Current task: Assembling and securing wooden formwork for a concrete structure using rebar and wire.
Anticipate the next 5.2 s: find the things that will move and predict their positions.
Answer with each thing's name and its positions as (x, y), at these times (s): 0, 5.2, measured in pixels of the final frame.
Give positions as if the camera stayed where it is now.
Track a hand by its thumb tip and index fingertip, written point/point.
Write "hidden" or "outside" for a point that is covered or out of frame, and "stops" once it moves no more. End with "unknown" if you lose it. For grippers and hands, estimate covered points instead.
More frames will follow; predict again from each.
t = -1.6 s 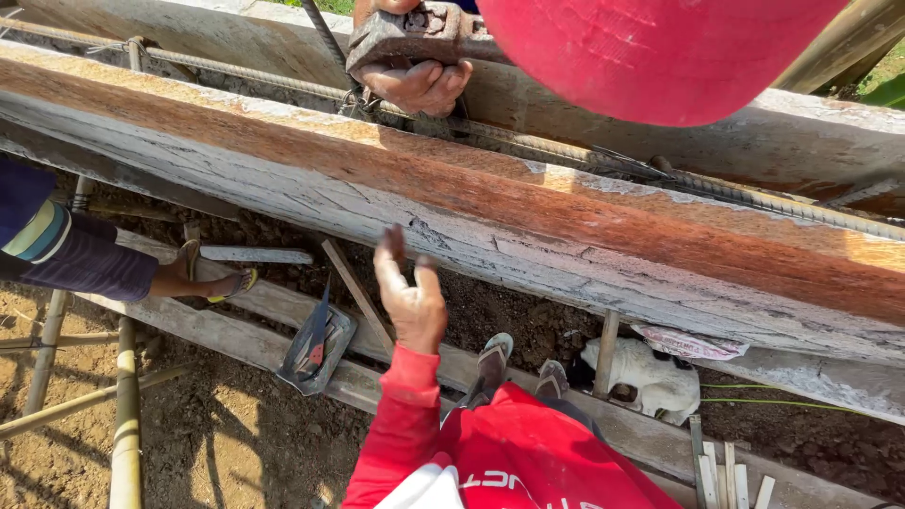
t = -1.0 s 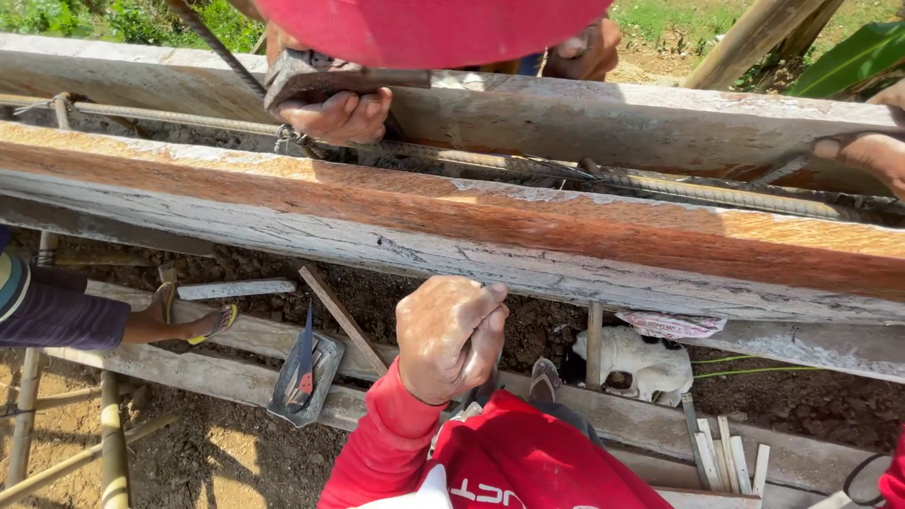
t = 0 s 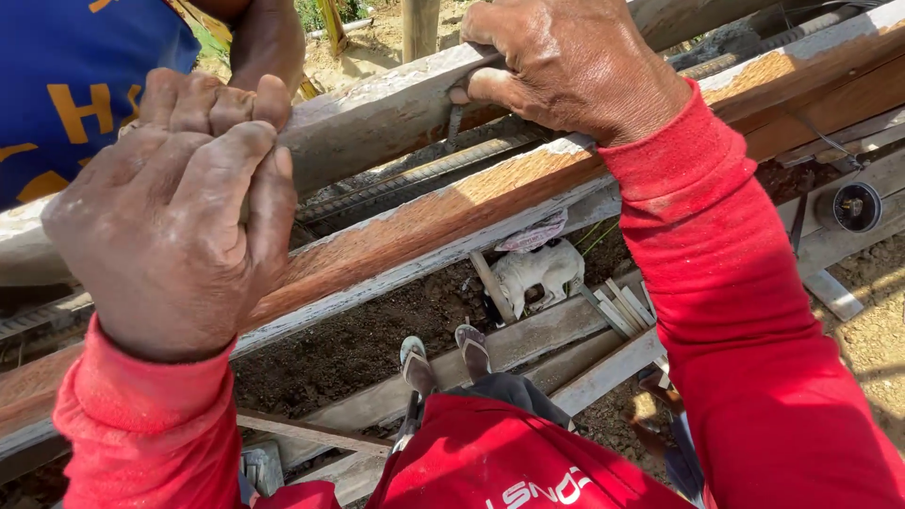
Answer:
left hand: (262, 150)/(270, 139) (361, 215)/(337, 206)

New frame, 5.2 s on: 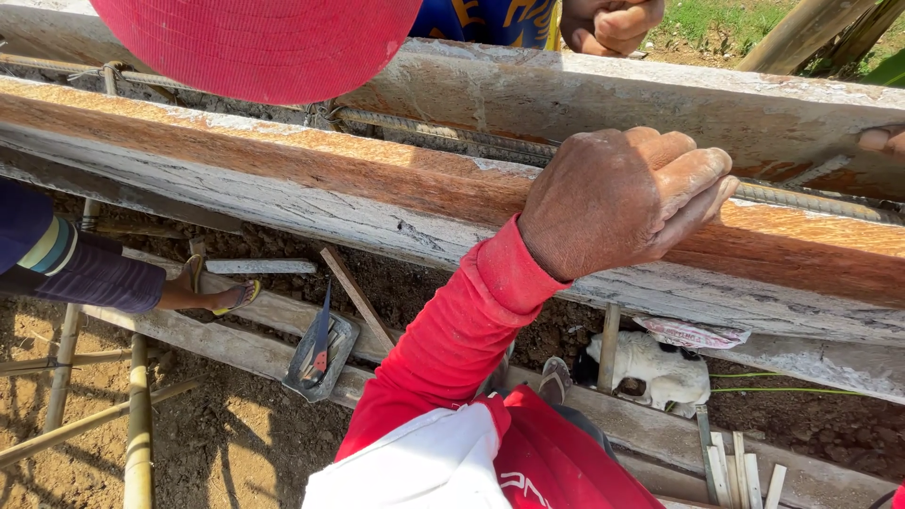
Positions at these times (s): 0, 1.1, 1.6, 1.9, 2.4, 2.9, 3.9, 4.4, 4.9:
left hand: (728, 189)/(710, 170) (729, 188)/(714, 170) (730, 189)/(713, 169) (748, 194)/(736, 173) (742, 158)/(745, 148) (723, 151)/(733, 143) (736, 150)/(747, 138) (733, 148)/(741, 137) (740, 146)/(749, 136)

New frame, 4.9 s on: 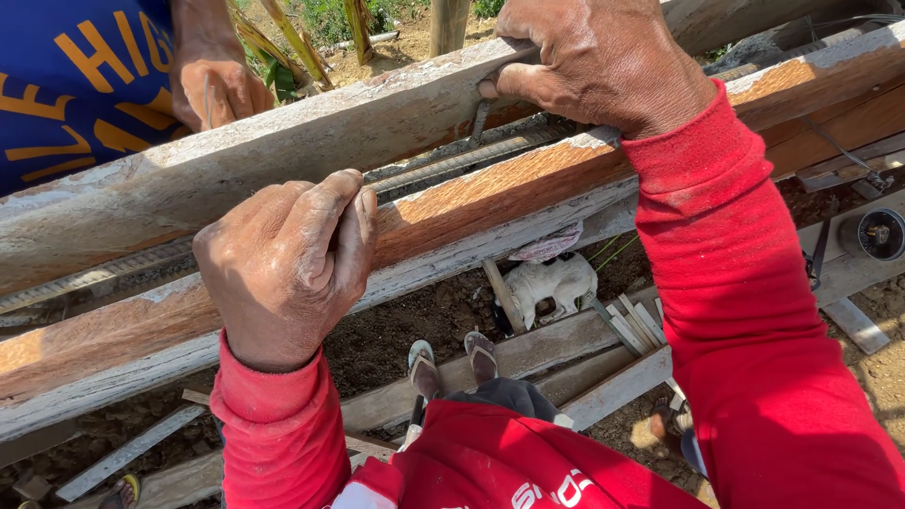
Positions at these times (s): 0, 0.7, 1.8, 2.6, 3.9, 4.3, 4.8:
grey weathered wooden formwork plank: (304, 141) (303, 146) (298, 156) (307, 152) (304, 140) (318, 136) (326, 127)
left hand: (362, 181)/(351, 175) (353, 183)/(345, 174) (373, 190)/(358, 184) (308, 284)/(319, 278) (281, 274)/(295, 276) (292, 269)/(309, 281) (289, 269)/(305, 272)
right hand: (492, 87)/(518, 43) (497, 85)/(517, 49) (495, 102)/(512, 53) (513, 88)/(532, 42) (490, 67)/(502, 30) (490, 68)/(510, 32) (488, 57)/(503, 27)

